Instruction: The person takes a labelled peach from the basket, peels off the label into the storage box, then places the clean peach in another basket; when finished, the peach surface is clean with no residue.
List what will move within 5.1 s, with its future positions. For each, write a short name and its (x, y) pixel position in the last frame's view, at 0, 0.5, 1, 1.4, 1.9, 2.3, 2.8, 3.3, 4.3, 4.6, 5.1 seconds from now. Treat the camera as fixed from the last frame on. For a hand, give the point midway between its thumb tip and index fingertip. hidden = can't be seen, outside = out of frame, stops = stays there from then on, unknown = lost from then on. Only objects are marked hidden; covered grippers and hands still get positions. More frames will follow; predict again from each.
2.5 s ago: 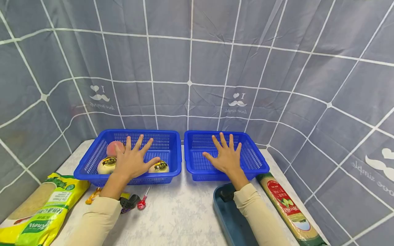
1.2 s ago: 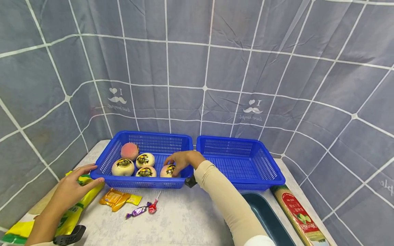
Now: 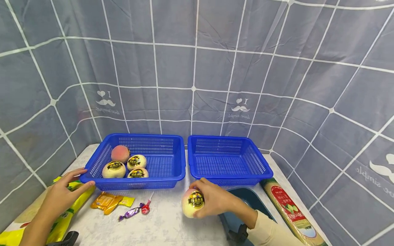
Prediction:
pale peach with pink blush: (193, 204) (192, 215) (194, 216) (195, 215) (196, 215) (196, 216) (196, 215) (195, 214) (196, 214) (195, 214) (194, 211)
black and yellow label sticker: (196, 200) (195, 211) (198, 211) (199, 209) (200, 210) (199, 211) (212, 207) (231, 209) stops
left hand: (87, 177) (88, 177) (88, 176) (155, 199) (194, 214) (193, 215) (193, 215) (193, 215) (193, 214) stops
right hand: (189, 204) (188, 217) (190, 217) (197, 203) (198, 206) (199, 206) (214, 202) (230, 206) (230, 209) (229, 202) (263, 168)

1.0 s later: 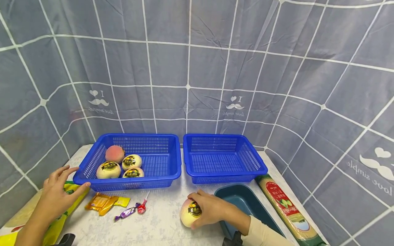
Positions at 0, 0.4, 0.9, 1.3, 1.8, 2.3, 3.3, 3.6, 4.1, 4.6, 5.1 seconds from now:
pale peach with pink blush: (191, 214) (192, 213) (193, 213) (193, 214) (192, 212) (192, 212) (192, 212) (192, 212) (190, 209) (202, 156) (206, 154)
black and yellow label sticker: (195, 209) (195, 207) (196, 208) (196, 209) (209, 204) (227, 206) stops
left hand: (82, 177) (151, 198) (190, 212) (190, 213) (190, 213) (189, 213) (190, 212) (190, 212) (189, 210) (199, 157) (204, 153)
right hand: (187, 215) (193, 201) (194, 204) (196, 204) (210, 200) (226, 203) (226, 206) (225, 199) (258, 165) (260, 167) (260, 168)

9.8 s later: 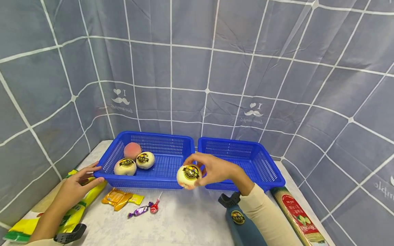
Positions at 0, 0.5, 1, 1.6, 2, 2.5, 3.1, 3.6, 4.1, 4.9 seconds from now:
pale peach with pink blush: (189, 176) (200, 213) (199, 218) (199, 218) (199, 217) stops
black and yellow label sticker: (191, 173) (200, 210) (200, 214) (200, 215) (200, 214) (200, 214) (250, 208) (251, 214) stops
left hand: (99, 173) (99, 172) (100, 170) (185, 211) (197, 216) stops
right hand: (187, 177) (197, 214) (197, 219) (201, 209) (201, 210) (201, 212) (248, 203) (251, 207) (250, 207) (251, 218)

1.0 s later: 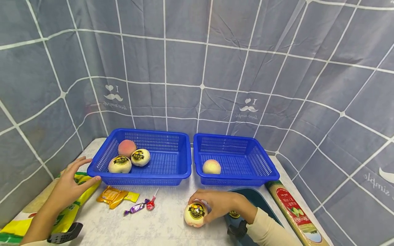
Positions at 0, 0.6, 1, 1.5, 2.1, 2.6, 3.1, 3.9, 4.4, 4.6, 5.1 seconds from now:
pale peach with pink blush: (196, 214) (196, 215) (196, 214) (195, 213) (196, 212) (196, 211) (195, 211) (195, 211) (195, 211) (194, 207) (205, 146)
black and yellow label sticker: (196, 210) (196, 212) (196, 210) (197, 211) (246, 203) (246, 208) stops
left hand: (93, 168) (181, 208) (194, 213) (194, 213) (194, 211) (193, 211) (193, 211) (193, 211) (193, 211) (193, 207) (202, 147)
right hand: (193, 215) (197, 205) (198, 206) (197, 208) (243, 198) (246, 202) (246, 202) (247, 212) (246, 213) (245, 194) (267, 167)

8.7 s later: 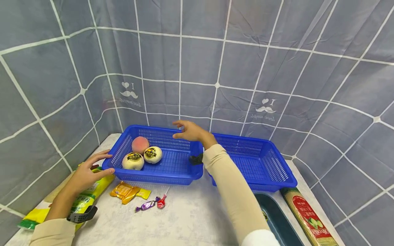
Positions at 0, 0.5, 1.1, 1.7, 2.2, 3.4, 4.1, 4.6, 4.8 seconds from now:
pale yellow peach: (153, 155) (152, 155) (156, 157) (163, 145) (203, 189) (205, 216) (209, 214) stops
black and yellow label sticker: (151, 152) (150, 153) (156, 154) (161, 142) (204, 189) (204, 215) (211, 213) stops
left hand: (110, 164) (110, 164) (111, 164) (110, 164) (110, 163) (122, 164) (206, 215) stops
right hand: (170, 132) (148, 153) (154, 157) (161, 145) (202, 190) (203, 211) (211, 208) stops

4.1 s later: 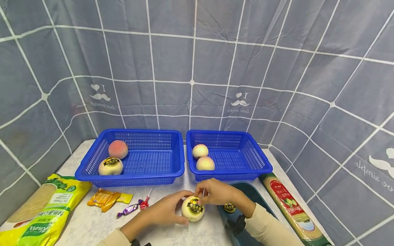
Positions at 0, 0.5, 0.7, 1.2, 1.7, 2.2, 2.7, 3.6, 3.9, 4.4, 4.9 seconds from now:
pale yellow peach: (193, 208) (193, 208) (194, 208) (192, 206) (192, 205) (192, 205) (191, 206) (193, 198) (212, 157) (226, 151) (223, 166)
black and yellow label sticker: (195, 207) (196, 205) (196, 206) (217, 200) (234, 218) (235, 221) (232, 219) stops
left hand: (190, 210) (192, 210) (192, 209) (190, 208) (189, 207) (189, 207) (189, 207) (192, 198) (209, 157) (223, 152) (221, 167)
right hand: (195, 203) (196, 201) (196, 201) (217, 196) (234, 214) (232, 218) (233, 221) (251, 166) (260, 163) stops

